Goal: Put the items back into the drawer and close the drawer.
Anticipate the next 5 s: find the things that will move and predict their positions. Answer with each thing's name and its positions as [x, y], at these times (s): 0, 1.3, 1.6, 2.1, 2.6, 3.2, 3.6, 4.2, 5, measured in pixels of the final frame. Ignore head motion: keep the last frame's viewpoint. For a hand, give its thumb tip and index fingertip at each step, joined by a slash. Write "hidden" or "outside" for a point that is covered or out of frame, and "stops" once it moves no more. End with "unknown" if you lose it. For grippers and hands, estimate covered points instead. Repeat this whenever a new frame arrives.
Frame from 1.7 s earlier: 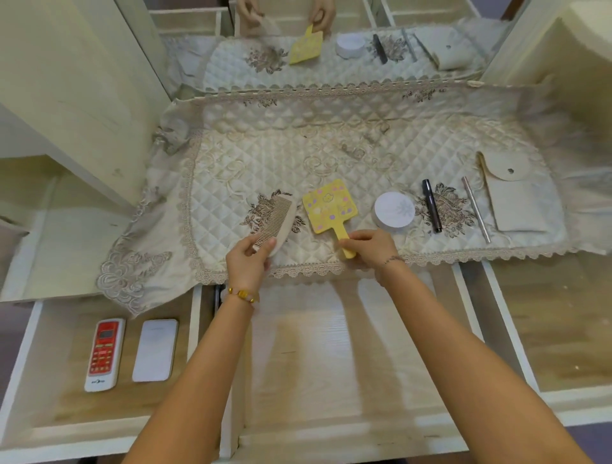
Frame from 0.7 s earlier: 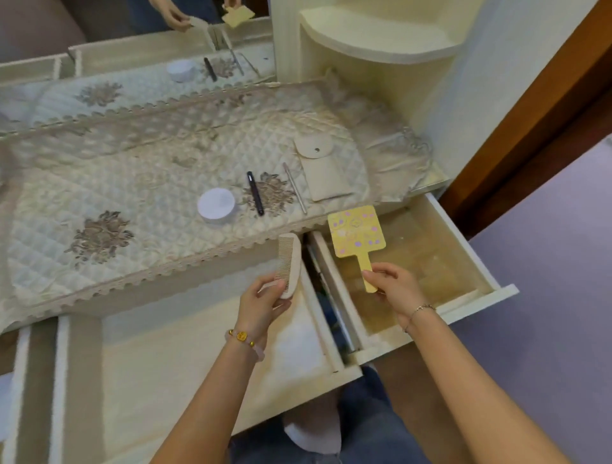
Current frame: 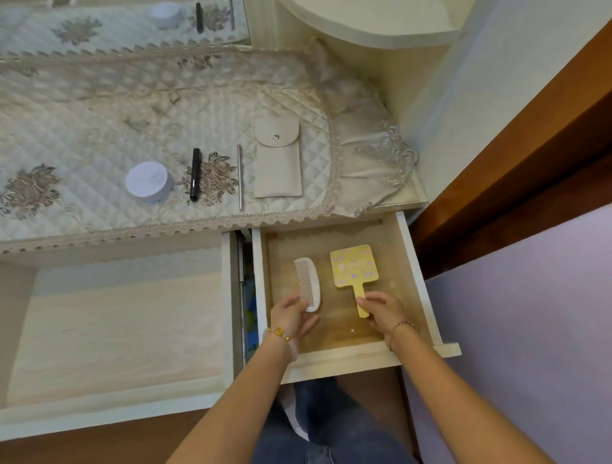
round white compact: [148, 181] [148, 181] [148, 181] [148, 181] [148, 181] [148, 181] [149, 179] [123, 209] [163, 313]
black cosmetic pen: [195, 174] [195, 174] [195, 174] [195, 174] [195, 174] [195, 174] [196, 171] [191, 205] [203, 306]
left hand: [307, 305]/[306, 296] [306, 300]/[307, 297] [307, 276]/[303, 265] [259, 266]/[245, 244] [153, 254]/[140, 234] [99, 196]/[96, 183] [149, 187]/[137, 173] [119, 216]/[108, 202] [158, 322]/[150, 312]
right hand: [357, 300]/[359, 295] [368, 298]/[371, 286] [373, 274]/[382, 247] [359, 254]/[372, 217] [268, 238]/[280, 201] [184, 188]/[200, 160] [192, 183]/[207, 174] [188, 216]/[194, 214] [198, 316]/[208, 314]

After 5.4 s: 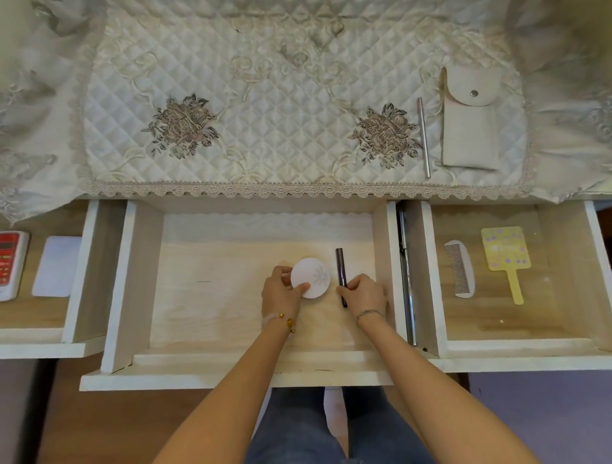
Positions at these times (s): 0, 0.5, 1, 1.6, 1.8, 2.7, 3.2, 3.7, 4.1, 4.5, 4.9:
thin silver stick: [424, 138] [424, 138] [424, 138] [424, 138] [424, 138] [334, 192] [213, 254] [203, 272] [208, 272] [208, 273] [203, 264]
cream snap pouch: [471, 118] [471, 118] [471, 118] [471, 118] [471, 118] [441, 181] [292, 257] [245, 279] [249, 277] [251, 276] [260, 288]
left hand: [307, 284]/[293, 272] [299, 275]/[282, 260] [330, 238]/[309, 205] [431, 162]/[408, 137] [439, 162]/[417, 141] [336, 237]/[339, 225] [211, 299]/[212, 289] [191, 307]/[194, 299] [192, 305]/[195, 302] [194, 306]/[193, 309] [192, 278]/[185, 254]
right hand: [342, 287]/[348, 292] [351, 274]/[358, 258] [429, 239]/[446, 202] [494, 153]/[519, 127] [472, 153]/[495, 134] [452, 215]/[458, 206] [312, 291]/[325, 284] [257, 307]/[269, 303] [257, 308]/[270, 304] [266, 305]/[280, 293] [291, 283]/[303, 254]

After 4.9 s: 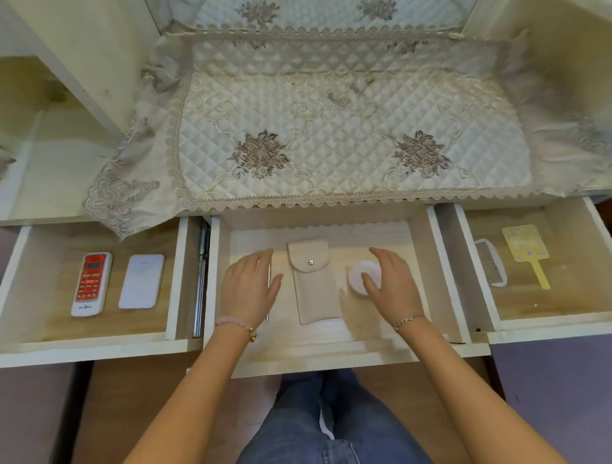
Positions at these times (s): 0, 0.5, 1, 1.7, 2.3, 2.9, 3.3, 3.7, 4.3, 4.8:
small cream wooden drawer: [535, 268] [535, 268] [535, 268] [535, 268] [529, 268] [527, 233] [523, 213] [539, 198] [594, 192] [594, 192]
left hand: [277, 275]/[269, 256] [333, 266]/[322, 238] [460, 238]/[443, 211] [520, 222]/[509, 198] [497, 209]/[500, 184] [493, 202]/[488, 189] [502, 196]/[494, 184] [498, 196]/[493, 185] [493, 180]/[481, 162] [441, 189]/[422, 165]
right hand: [365, 273]/[370, 248] [447, 279]/[467, 251] [564, 284]/[592, 261] [589, 296]/[611, 281] [597, 329]/[572, 320] [574, 264]/[533, 263] [554, 221]/[514, 226] [546, 202]/[507, 206] [560, 198]/[582, 180] [517, 206]/[541, 172]

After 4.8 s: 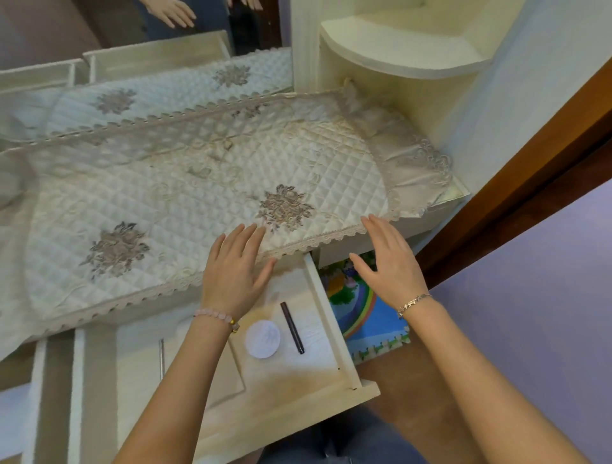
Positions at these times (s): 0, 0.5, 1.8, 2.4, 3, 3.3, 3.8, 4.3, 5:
wide cream wooden drawer: [215, 364] [215, 364] [222, 366] [219, 324] [204, 295] stops
left hand: [273, 256]/[260, 232] [235, 302]/[209, 282] outside/[232, 455] [191, 369]/[215, 361] [185, 297]/[207, 292] [191, 305]/[209, 293] [191, 342]/[165, 337] outside outside
right hand: [351, 252]/[364, 215] [306, 263]/[303, 222] [281, 275]/[266, 247] [272, 252]/[259, 230] [275, 258]/[259, 231] [276, 261]/[260, 231] [267, 263]/[253, 234] [228, 342]/[202, 299] outside

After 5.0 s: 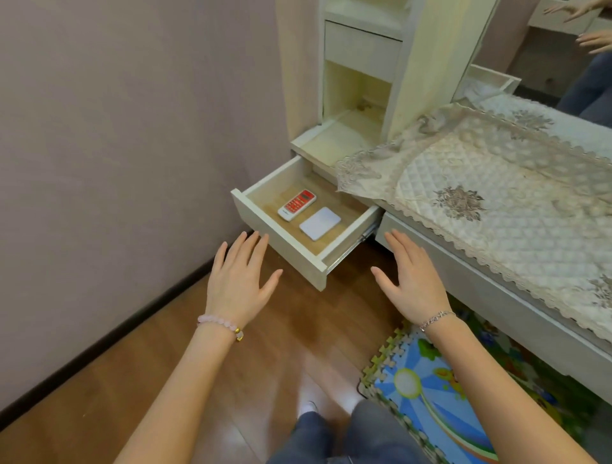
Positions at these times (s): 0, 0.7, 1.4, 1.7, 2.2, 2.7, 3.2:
small cream wooden drawer: [306, 215] [306, 215] [306, 215] [302, 211] [312, 204] [324, 198] [324, 188]
left hand: [277, 267]/[259, 240] [291, 204]/[279, 191] [249, 207]/[252, 216] [252, 212]/[265, 229] [276, 191]/[291, 210] [301, 173]/[317, 189] [316, 166]/[326, 183]
right hand: [373, 264]/[386, 229] [354, 194]/[365, 171] [355, 183]/[364, 166] [354, 182]/[365, 166] [356, 183]/[366, 169] [354, 178]/[365, 171] [355, 176]/[364, 170]

